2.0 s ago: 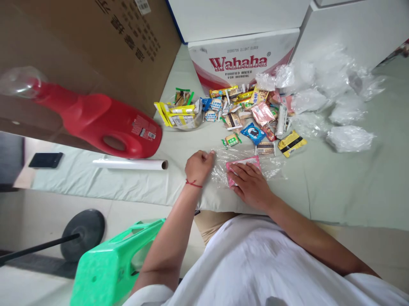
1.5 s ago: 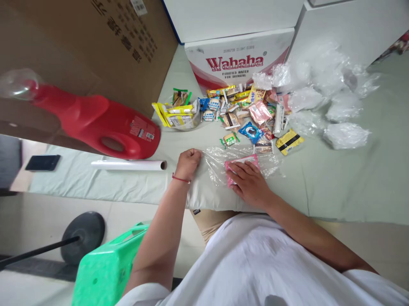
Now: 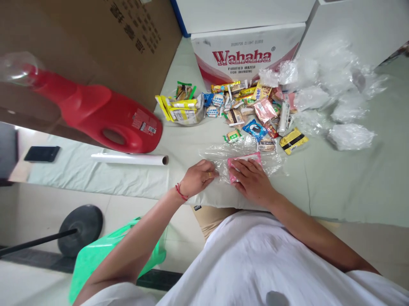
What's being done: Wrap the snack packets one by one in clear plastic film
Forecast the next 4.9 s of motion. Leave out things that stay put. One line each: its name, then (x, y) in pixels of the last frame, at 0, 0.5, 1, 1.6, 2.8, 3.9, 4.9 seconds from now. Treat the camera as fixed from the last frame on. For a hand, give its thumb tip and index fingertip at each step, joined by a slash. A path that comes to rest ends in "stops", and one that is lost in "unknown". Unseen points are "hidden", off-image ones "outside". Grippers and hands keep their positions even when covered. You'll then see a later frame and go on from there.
left hand: (216, 177)/(220, 177) (201, 178)/(205, 178) (210, 193)/(209, 197) (209, 186)/(207, 194) (208, 160)/(209, 160) (216, 160)/(216, 163) (231, 144)/(229, 146)
right hand: (235, 182)/(228, 170) (235, 182)/(227, 170) (235, 181)/(228, 170) (234, 181)/(228, 170) (238, 181)/(233, 160) (239, 170)/(234, 161) (236, 184)/(228, 175)

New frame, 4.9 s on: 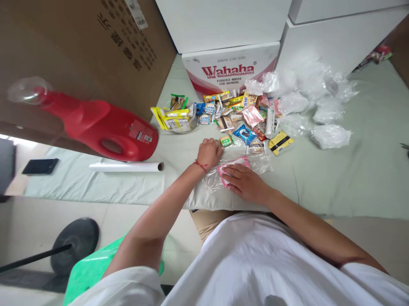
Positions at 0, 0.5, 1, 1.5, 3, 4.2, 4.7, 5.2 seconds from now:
pink snack packet: (234, 170) (239, 166) (234, 172) (232, 174) (227, 175) (230, 169) (229, 169) (235, 171)
clear plastic film sheet: (235, 166) (247, 164) (238, 170) (239, 172) (227, 174) (230, 168) (229, 168) (237, 170)
green-edged cracker packet: (226, 141) (227, 160) stops
left hand: (223, 148)/(222, 150) (233, 169)/(234, 163) (235, 187)/(238, 176) (234, 186)/(241, 180) (216, 182)/(215, 178) (235, 185)/(238, 174) (237, 188)/(239, 172) (239, 181)/(240, 166)
right hand: (228, 186)/(220, 177) (230, 185)/(224, 181) (260, 158)/(257, 158) (279, 160)/(281, 163) (230, 194)/(223, 185) (241, 182)/(231, 171) (242, 184)/(231, 162) (260, 182)/(254, 164)

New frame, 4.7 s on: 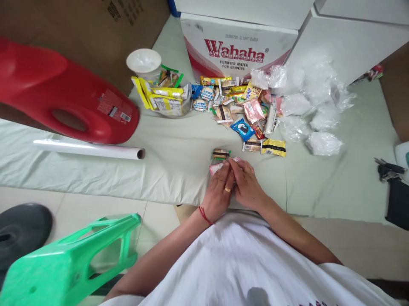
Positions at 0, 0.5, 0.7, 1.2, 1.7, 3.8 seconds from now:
pink snack packet: (226, 167) (231, 170) (229, 168) (247, 180) (247, 178) (380, 71)
clear plastic film sheet: (226, 167) (232, 169) (231, 167) (246, 180) (246, 178) (376, 72)
left hand: (229, 186)/(235, 171) (231, 179)/(234, 164) (228, 175)/(235, 165) (241, 180)/(239, 175) (244, 171)/(242, 173) (183, 108)/(180, 94)
right hand: (234, 182)/(226, 159) (254, 183)/(250, 163) (261, 179)/(257, 173) (254, 183)/(243, 168) (248, 183)/(242, 175) (354, 180)/(358, 178)

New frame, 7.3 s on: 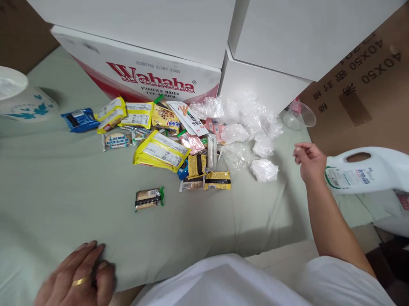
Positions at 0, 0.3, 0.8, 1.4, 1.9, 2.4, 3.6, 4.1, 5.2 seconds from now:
clear plastic film sheet: hidden hidden hidden (269, 173) (201, 227) (198, 216) (177, 247) (182, 261) (159, 239)
film-wrapped white bundle: (264, 170) (263, 168) (263, 168) (247, 181) (248, 187) (248, 187) (266, 160) (271, 166) (271, 166)
left hand: (105, 272)/(99, 247) (104, 272)/(98, 254) (103, 265)/(104, 253) (107, 264)/(113, 257) (199, 233)/(196, 229) (172, 237)/(171, 234) (147, 262)/(150, 262) (163, 261)/(164, 263) (150, 225)/(151, 228)
right hand: (296, 148)/(292, 144) (270, 173)/(268, 172) (271, 169)/(272, 165) (277, 171)/(281, 170) (202, 237)/(208, 231) (218, 223)/(223, 222) (247, 159)/(245, 150) (197, 238)/(194, 229) (216, 228)/(218, 223)

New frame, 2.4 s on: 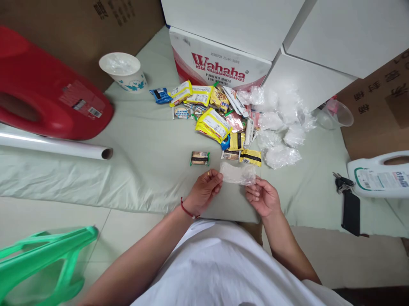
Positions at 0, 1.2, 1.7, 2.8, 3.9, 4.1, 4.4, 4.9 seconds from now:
clear plastic film sheet: (239, 172) (223, 188) (227, 197) (211, 180) (218, 185) (227, 185) (228, 182) (220, 187)
film-wrapped white bundle: (282, 156) (294, 147) (301, 150) stops
left hand: (226, 175)/(218, 180) (207, 188)/(202, 195) (218, 189)/(214, 196) (207, 168)/(206, 172) (206, 173)/(206, 175) (196, 167)/(192, 171) (193, 166)/(188, 170) (196, 170)/(192, 173)
right hand: (253, 181)/(255, 183) (276, 145)/(274, 137) (237, 186)/(234, 181) (255, 180)/(252, 183) (239, 178)/(243, 183) (259, 179)/(263, 183) (276, 180)/(279, 187) (231, 199)/(231, 191)

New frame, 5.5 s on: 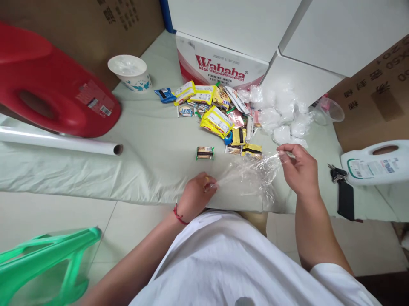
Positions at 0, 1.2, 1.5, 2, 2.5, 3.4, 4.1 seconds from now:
clear plastic film sheet: (251, 178) (233, 177) (233, 184) (230, 187) (228, 186) (229, 177) (239, 182)
left hand: (218, 187)/(216, 187) (217, 191)/(230, 190) (204, 209)/(208, 212) (201, 193)/(202, 198) (200, 201)/(197, 202) (190, 200)/(203, 195) (217, 188)/(222, 175)
right hand: (280, 151)/(277, 150) (254, 158)/(256, 161) (257, 157)/(261, 160) (242, 172)/(237, 163) (227, 138)/(226, 142) (264, 156)/(260, 155) (263, 190)/(265, 182)

